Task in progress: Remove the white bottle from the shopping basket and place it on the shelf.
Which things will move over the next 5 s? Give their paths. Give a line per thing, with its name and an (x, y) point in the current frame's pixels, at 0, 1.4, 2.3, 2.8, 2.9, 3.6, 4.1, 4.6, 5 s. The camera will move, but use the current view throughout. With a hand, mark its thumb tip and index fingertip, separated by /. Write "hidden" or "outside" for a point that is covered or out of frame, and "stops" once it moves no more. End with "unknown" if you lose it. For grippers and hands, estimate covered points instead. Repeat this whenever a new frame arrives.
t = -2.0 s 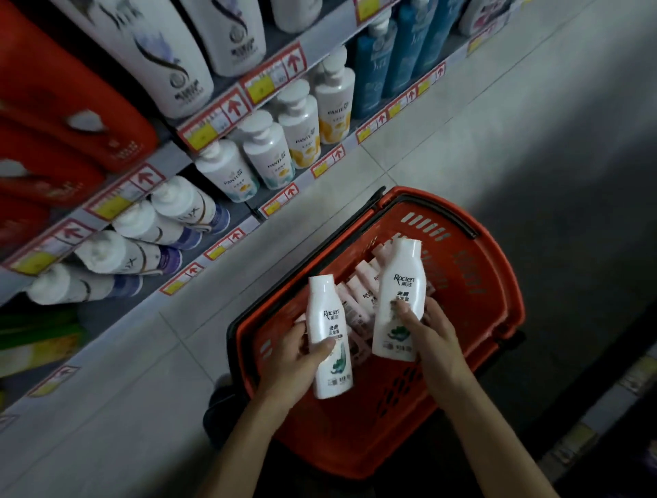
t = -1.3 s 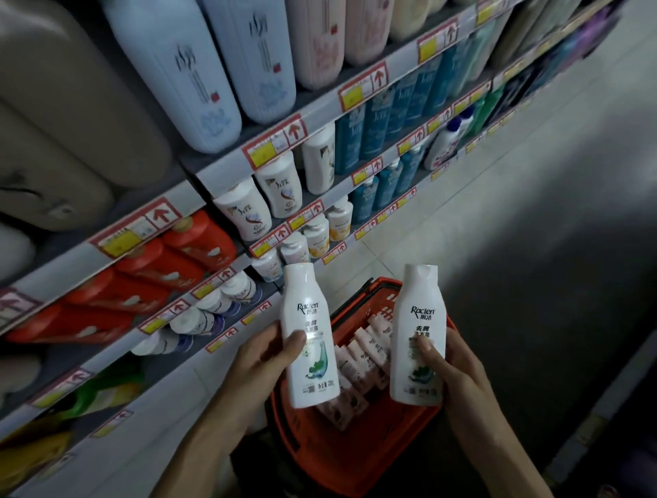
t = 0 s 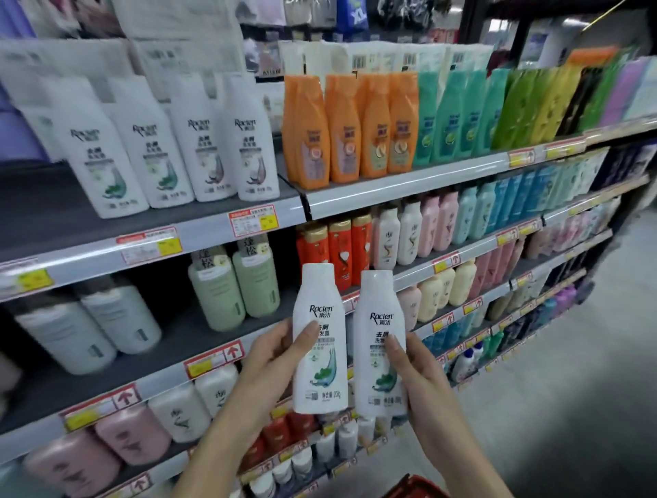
white Racien bottle with dark green leaf: (319, 339) (62, 150) (72, 154) (93, 162) (93, 162) (93, 162) hidden hidden hidden
white Racien bottle with dark green leaf: (379, 343) (140, 126) (149, 153) (153, 155) (153, 155) (153, 155) hidden hidden hidden
left hand: (316, 329)/(324, 325) (79, 149)/(77, 132) (88, 157)/(58, 132) outside outside (380, 237)/(372, 211) (490, 357)/(471, 337) (446, 411)/(441, 411) (412, 451)/(415, 455)
right hand: (387, 333)/(374, 325) (138, 127)/(151, 99) (147, 140)/(163, 109) (153, 35)/(180, 46) (214, 36)/(224, 51) unknown

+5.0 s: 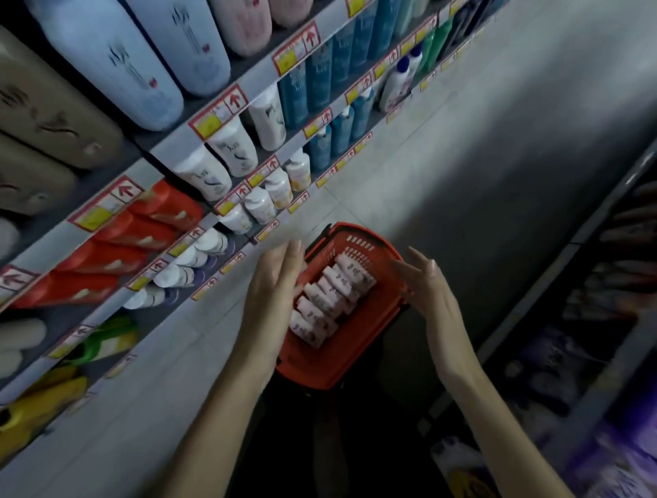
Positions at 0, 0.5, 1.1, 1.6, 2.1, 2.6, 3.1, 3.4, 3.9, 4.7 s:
white Racien bottle with light green leaf: (341, 283) (341, 283) (341, 283) (337, 277) (337, 274) (339, 277) (336, 285) (332, 277) (316, 246) outside
white Racien bottle with light green leaf: (355, 272) (355, 272) (355, 272) (349, 266) (347, 267) (349, 268) (351, 278) (354, 275) (353, 246) (205, 95)
left hand: (298, 238)/(310, 234) (329, 260)/(332, 264) (339, 274)/(325, 277) (350, 278)/(338, 284) (342, 273)/(337, 276) (345, 273)/(339, 278) (335, 283)/(333, 279) (325, 272)/(324, 264) (306, 238)/(312, 233) (69, 94)/(87, 84)
right hand: (429, 257)/(401, 243) (377, 259)/(374, 257) (357, 259)/(359, 262) (351, 276)/(362, 261) (347, 276)/(357, 262) (350, 276)/(358, 264) (346, 279)/(351, 271) (353, 276)/(353, 269) (359, 245)/(351, 239) (239, 98)/(242, 98)

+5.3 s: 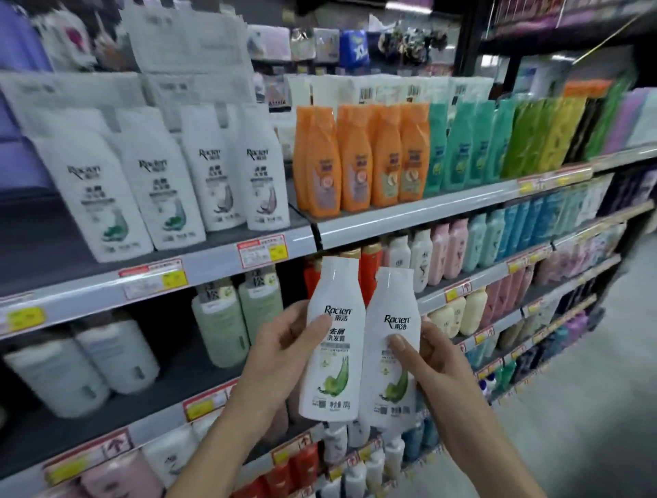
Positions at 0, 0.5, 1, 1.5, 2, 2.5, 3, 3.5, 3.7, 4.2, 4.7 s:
white Racien bottle with light green leaf: (334, 339) (298, 313) outside outside outside outside outside outside outside outside outside
white Racien bottle with light green leaf: (391, 347) (385, 313) (242, 344) outside outside outside outside outside outside (11, 193) (11, 193)
left hand: (325, 319)/(335, 312) (292, 281)/(298, 262) (24, 253)/(56, 224) outside outside outside outside outside outside outside unknown
right hand: (393, 339)/(390, 326) (388, 296)/(374, 277) (237, 321)/(245, 257) outside outside outside outside/(25, 128) (17, 151)/(34, 130) (19, 148)/(24, 124) outside outside/(97, 30)

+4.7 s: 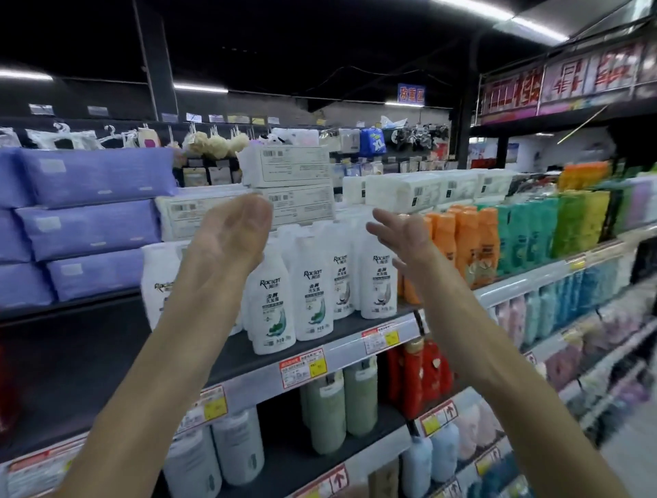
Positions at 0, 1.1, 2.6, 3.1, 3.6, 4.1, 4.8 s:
left hand: (256, 204)/(269, 186) outside outside outside outside outside outside
right hand: (423, 229)/(363, 213) outside outside outside outside outside outside

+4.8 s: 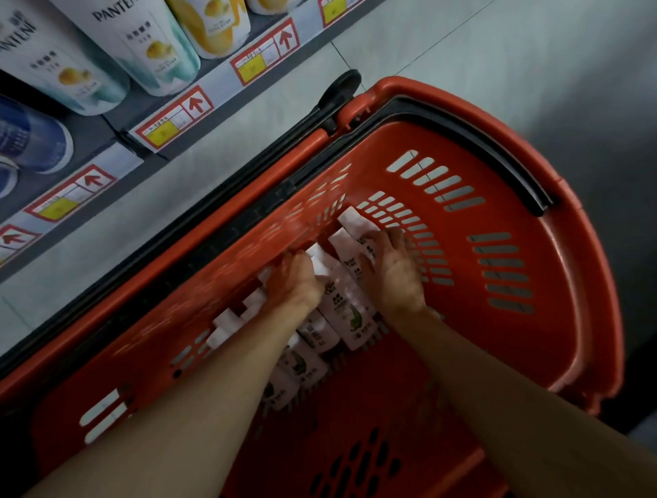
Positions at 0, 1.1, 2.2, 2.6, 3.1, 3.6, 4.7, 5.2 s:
white Racien bottle with light green leaf: (340, 296) (312, 301) (291, 340) (293, 347) hidden hidden hidden hidden
white Racien bottle with light green leaf: (354, 259) hidden (346, 287) (363, 275) (528, 256) hidden hidden hidden
left hand: (328, 272)/(307, 255) (314, 288)/(303, 273) (294, 336)/(280, 298) (300, 338)/(289, 313) unknown
right hand: (360, 253)/(369, 232) (344, 246)/(337, 214) (355, 299)/(368, 281) (346, 301)/(359, 276) unknown

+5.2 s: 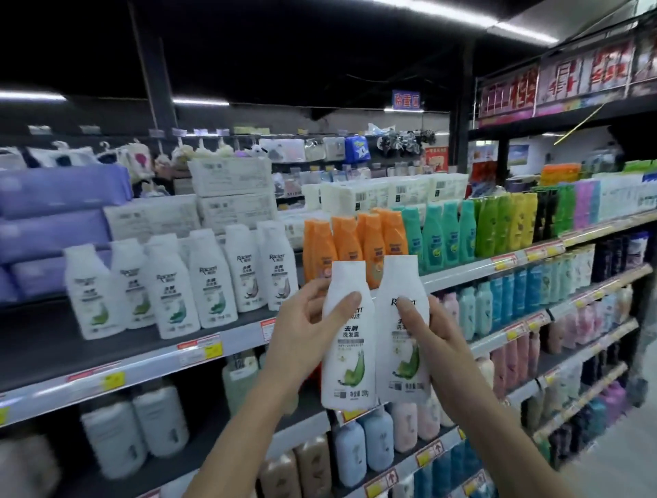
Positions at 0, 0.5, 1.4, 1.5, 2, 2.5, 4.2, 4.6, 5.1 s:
white Racien bottle with light green leaf: (349, 336) (144, 315) (36, 297) (38, 298) (58, 298) (74, 299) hidden hidden hidden
white Racien bottle with light green leaf: (402, 330) (212, 297) (87, 281) (92, 283) (114, 291) (120, 291) hidden hidden hidden
left hand: (358, 295)/(350, 284) (148, 267)/(152, 249) (42, 271)/(35, 252) (45, 274)/(37, 254) (67, 277)/(54, 261) (78, 277)/(72, 261) unknown
right hand: (401, 302)/(390, 295) (194, 259)/(205, 243) (77, 257)/(87, 238) (76, 259)/(93, 241) (97, 264)/(116, 245) (105, 267)/(118, 242) unknown

